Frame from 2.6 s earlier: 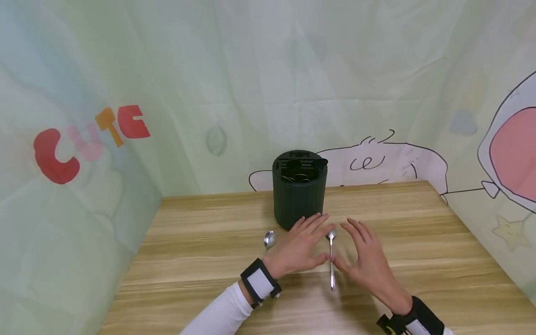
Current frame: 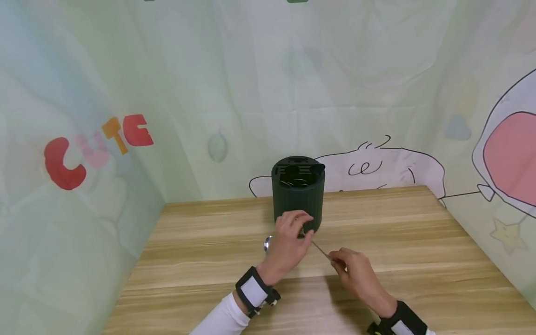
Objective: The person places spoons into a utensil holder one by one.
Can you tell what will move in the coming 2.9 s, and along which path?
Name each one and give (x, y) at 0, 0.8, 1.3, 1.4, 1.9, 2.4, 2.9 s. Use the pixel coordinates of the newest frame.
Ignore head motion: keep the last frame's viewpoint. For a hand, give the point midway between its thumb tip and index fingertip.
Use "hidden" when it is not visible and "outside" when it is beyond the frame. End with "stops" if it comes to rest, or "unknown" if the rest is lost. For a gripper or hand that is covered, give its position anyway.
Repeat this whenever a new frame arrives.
all-metal silver spoon: (319, 248) (303, 232) (302, 231) (302, 229) (306, 223) (304, 200) (300, 177)
left hand: (302, 224) (296, 232) (294, 230) (294, 228) (297, 224) (295, 202) (292, 179)
right hand: (319, 259) (306, 251) (302, 241) (302, 233) (296, 215) (293, 193) (291, 172)

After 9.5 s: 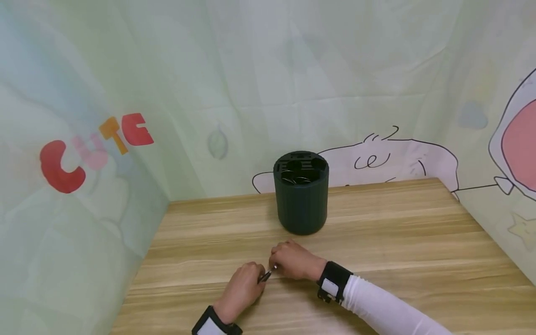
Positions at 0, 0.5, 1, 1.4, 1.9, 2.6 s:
metal spoon with dark handle: (271, 272) (270, 269) (267, 245) (279, 245) (289, 236) (307, 180)
left hand: (254, 280) (252, 279) (256, 254) (268, 255) (279, 235) (296, 185)
right hand: (266, 267) (262, 260) (272, 214) (272, 228) (280, 226) (297, 177)

